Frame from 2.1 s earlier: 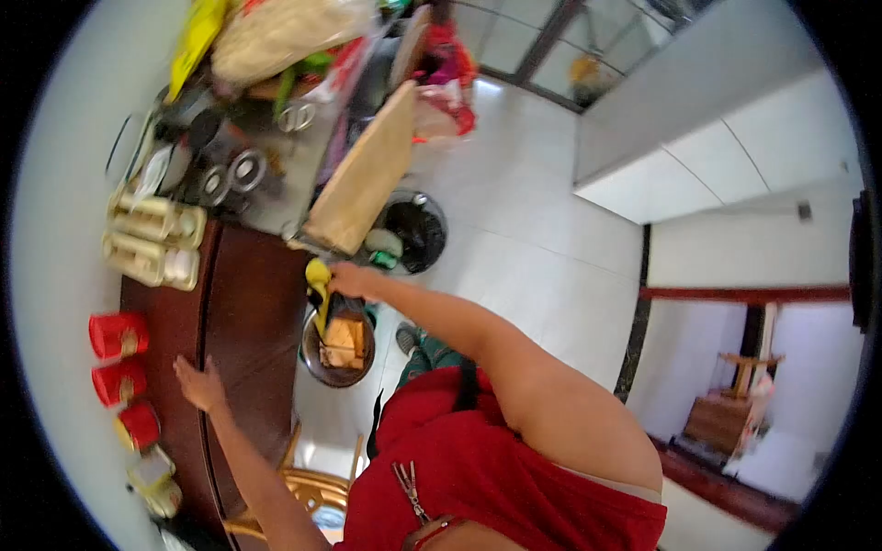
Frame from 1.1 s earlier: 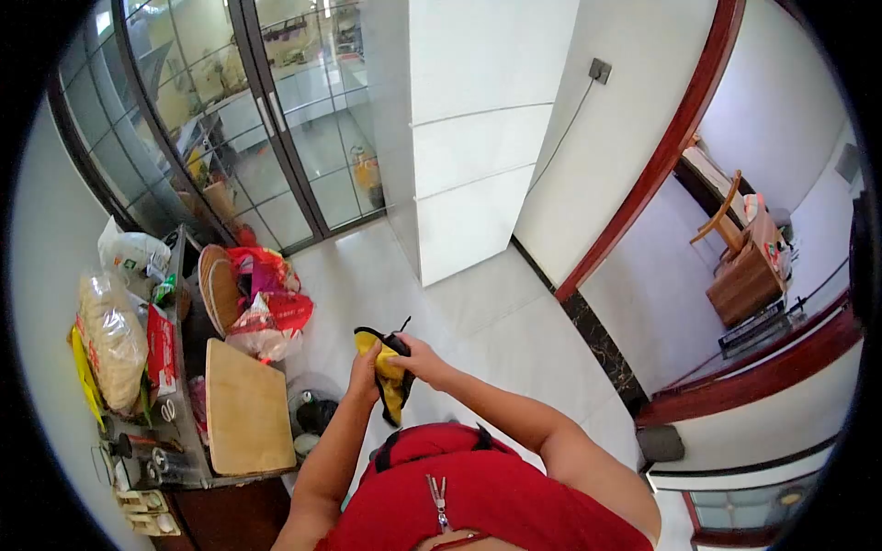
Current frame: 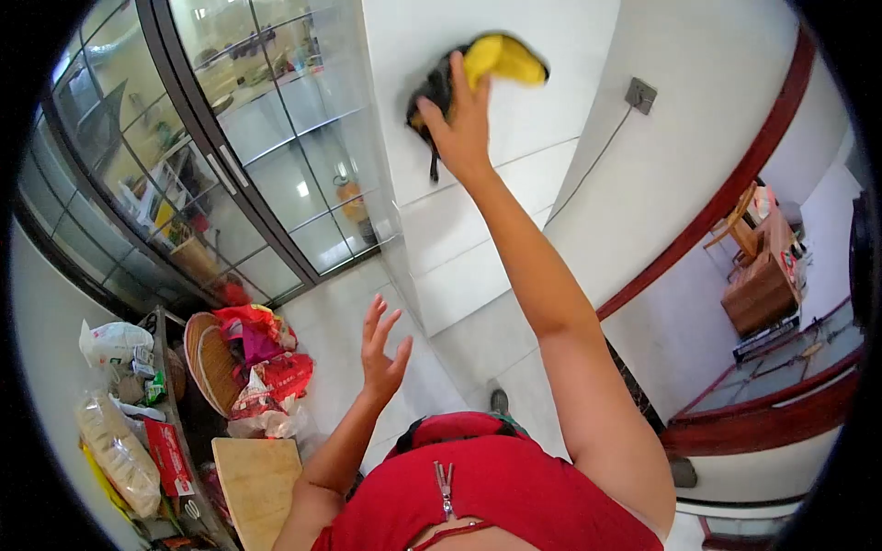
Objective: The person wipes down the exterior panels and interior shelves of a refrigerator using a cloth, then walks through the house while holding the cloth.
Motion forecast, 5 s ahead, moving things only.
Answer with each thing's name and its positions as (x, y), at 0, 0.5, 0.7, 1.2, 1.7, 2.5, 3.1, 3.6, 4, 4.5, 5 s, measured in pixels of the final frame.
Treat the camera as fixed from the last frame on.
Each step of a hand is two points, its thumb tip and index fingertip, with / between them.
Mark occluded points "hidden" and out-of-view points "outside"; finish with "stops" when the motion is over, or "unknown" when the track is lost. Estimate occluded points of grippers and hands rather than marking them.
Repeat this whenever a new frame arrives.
yellow and black cleaning cloth: (469, 76) (409, 163) (411, 8) (583, 87) (503, 3) (456, 45) (605, 40) (452, 174) (561, 164) (445, 229) (594, 103)
left hand: (406, 341)/(400, 313) (348, 303)/(336, 284) (376, 192)/(363, 161) (413, 97)/(356, 82) (409, 105)/(351, 91) (404, 105)/(349, 90) (408, 106)/(354, 90) (405, 106)/(356, 89) (414, 106)/(354, 91) (407, 108)/(353, 91) (401, 109)/(348, 97)
right hand: (425, 104)/(454, 60) (402, 185)/(386, 161) (390, 43)/(386, 0) (564, 96)/(585, 79) (476, 5)/outside (406, 68)/(424, 38) (587, 22)/(604, 18) (436, 198)/(433, 170) (558, 149)/(567, 149) (456, 204)/(464, 216) (577, 80)/(594, 81)

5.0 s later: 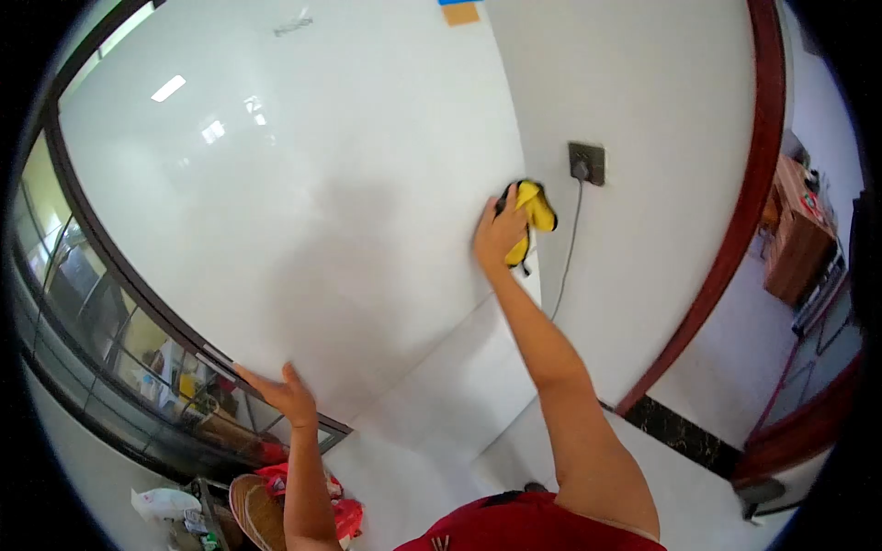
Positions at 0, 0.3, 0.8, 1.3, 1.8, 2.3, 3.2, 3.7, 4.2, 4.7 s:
yellow and black cleaning cloth: (525, 218) (477, 52) (198, 133) outside (209, 332) (263, 439) (301, 383) (266, 391) (301, 405) (375, 444)
left hand: (285, 360)/(235, 364) (287, 361)/(237, 364) (286, 364)/(238, 365) (288, 365)/(241, 355) (273, 411)/(244, 385) (260, 464)/(244, 432) (320, 399)/(297, 375) (293, 385)/(250, 362) (321, 403)/(280, 382) (376, 440)/(349, 423)
right hand: (492, 199)/(515, 186) (419, 47)/(441, 23) (191, 195)/(185, 163) outside (223, 346)/(199, 335) (246, 421)/(258, 421) (173, 278)/(154, 240) (177, 274)/(157, 239) (285, 344)/(270, 314) (436, 404)/(452, 378)

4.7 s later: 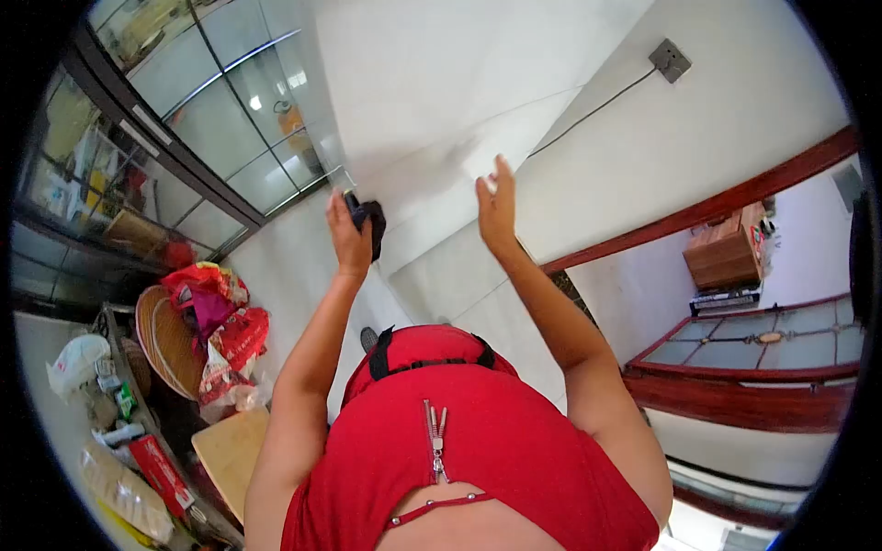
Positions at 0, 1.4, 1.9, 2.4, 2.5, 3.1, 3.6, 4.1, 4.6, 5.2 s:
yellow and black cleaning cloth: (367, 225) (439, 160) (493, 161) (427, 192) (462, 173) (438, 138) (421, 183) (374, 180) (376, 247) (363, 366)
left hand: (367, 219)/(339, 190) (425, 98)/(399, 57) unknown
right hand: (477, 183)/(498, 159) (420, 180)/(442, 151) (507, 158)/(504, 161) (433, 184)/(410, 185) (476, 157)/(454, 152) (401, 163)/(424, 127) (440, 198)/(421, 196) (383, 200)/(353, 209) (382, 266)/(371, 267) (376, 397)/(353, 378)

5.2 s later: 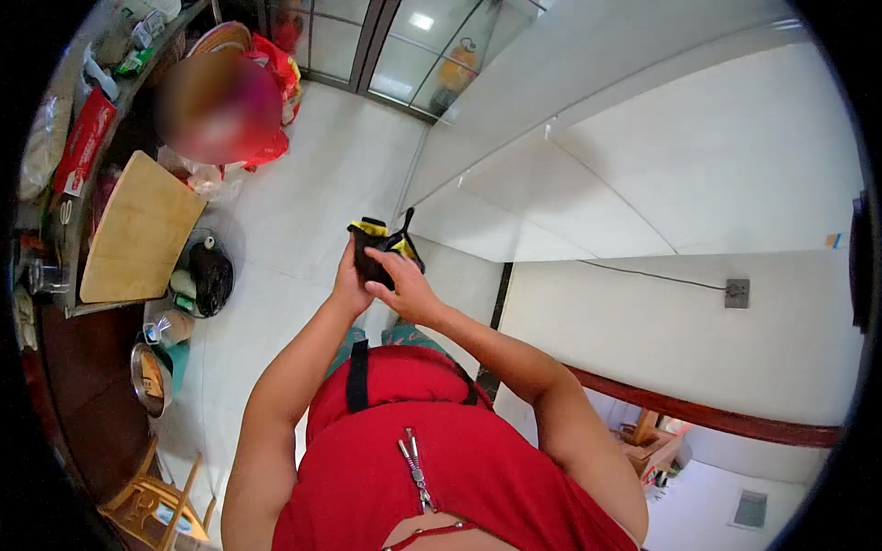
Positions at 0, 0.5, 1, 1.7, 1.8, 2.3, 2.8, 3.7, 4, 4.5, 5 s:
yellow and black cleaning cloth: (384, 252) (432, 175) (553, 143) (483, 114) (516, 120) (435, 180) (482, 164) (490, 206) (556, 215) (546, 239) (689, 240)
left hand: (349, 234)/(378, 233) (397, 159)/(415, 151) (549, 142)/(543, 114) (476, 105)/(476, 107) (514, 114)/(509, 106) (434, 171)/(432, 177) (498, 174)/(486, 155) (482, 204)/(487, 201) (548, 209)/(555, 204) (543, 230)/(547, 220) (676, 249)/(670, 216)
right hand: (369, 287)/(369, 251) (591, 177)/(621, 142) (721, 142)/(750, 139) (716, 141)/(749, 141) (717, 141)/(749, 141) (713, 141)/(747, 140) (712, 140)/(744, 138) (712, 142)/(747, 144) (717, 142)/(748, 141) (579, 256)/(576, 226) (700, 247)/(700, 228)

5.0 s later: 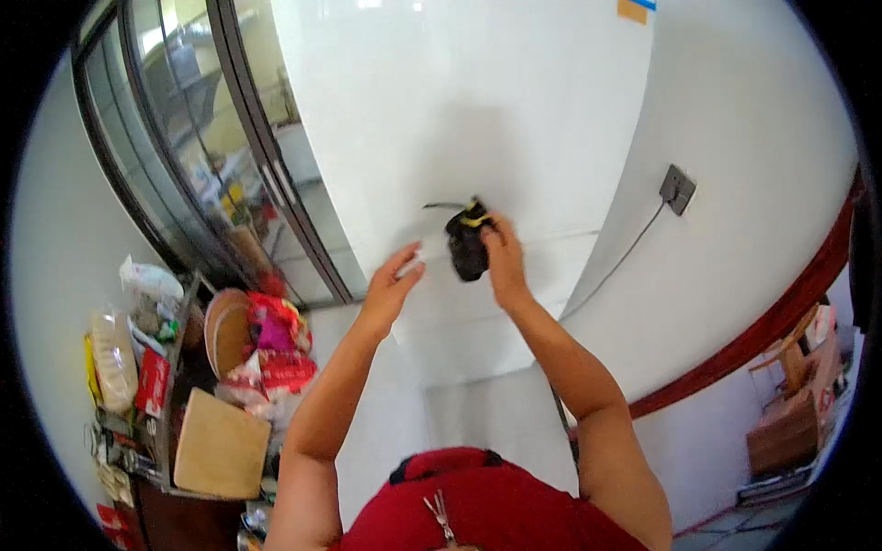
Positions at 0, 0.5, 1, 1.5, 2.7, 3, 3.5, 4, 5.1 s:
yellow and black cleaning cloth: (469, 240) (547, 188) (455, 57) (595, 206) (627, 164) (591, 156) (492, 212) (364, 156) (296, 140)
left hand: (421, 268)/(417, 248) (374, 166)/(332, 140) (381, 163)/(340, 140) (387, 164)/(349, 140) (386, 173)/(348, 144) (385, 172)/(347, 145) (380, 172)/(345, 147) (309, 197)/(301, 172) (317, 222)/(347, 220)
right hand: (484, 232)/(479, 218) (515, 204)/(536, 173) (434, 117)/(423, 79) (571, 204)/(602, 192) (620, 180)/(641, 144) (560, 157)/(599, 138) (470, 235)/(472, 205) (354, 193)/(326, 163) (307, 145)/(289, 129)

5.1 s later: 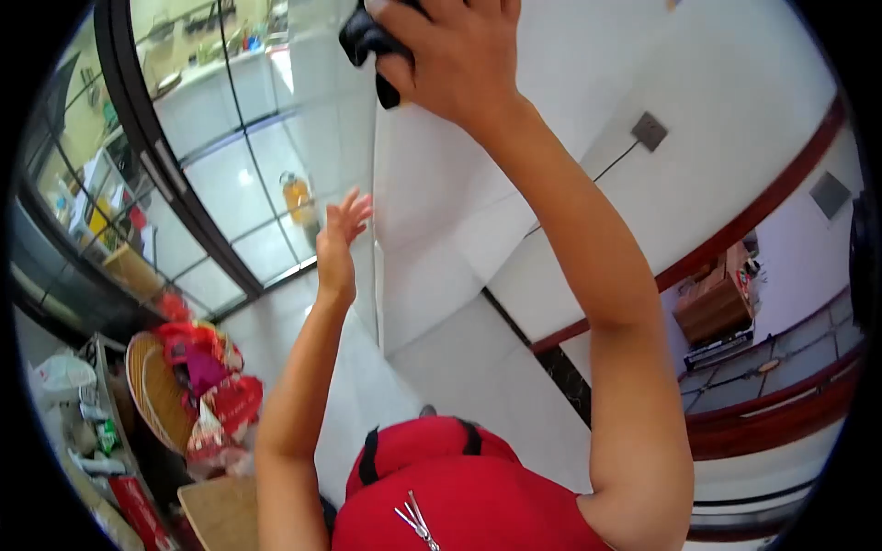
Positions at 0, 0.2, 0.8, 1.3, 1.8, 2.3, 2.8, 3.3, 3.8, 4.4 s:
yellow and black cleaning cloth: (379, 41) (403, 143) (311, 247) (270, 224) (340, 13) outside outside (353, 187) (312, 17) (350, 231)
left hand: (328, 204)/(357, 190) (322, 217)/(345, 213) (295, 244)/(315, 242) (250, 187)/(283, 183) (373, 50)/(362, 7) unknown
right hand: (395, 56)/(374, 15) (374, 204)/(372, 181) (306, 231)/(314, 220) (238, 213)/(263, 166) (380, 61)/(445, 19) (390, 63)/(452, 24) (388, 64)/(457, 28) (393, 67)/(460, 37) (399, 68)/(466, 41) (414, 80)/(471, 51)

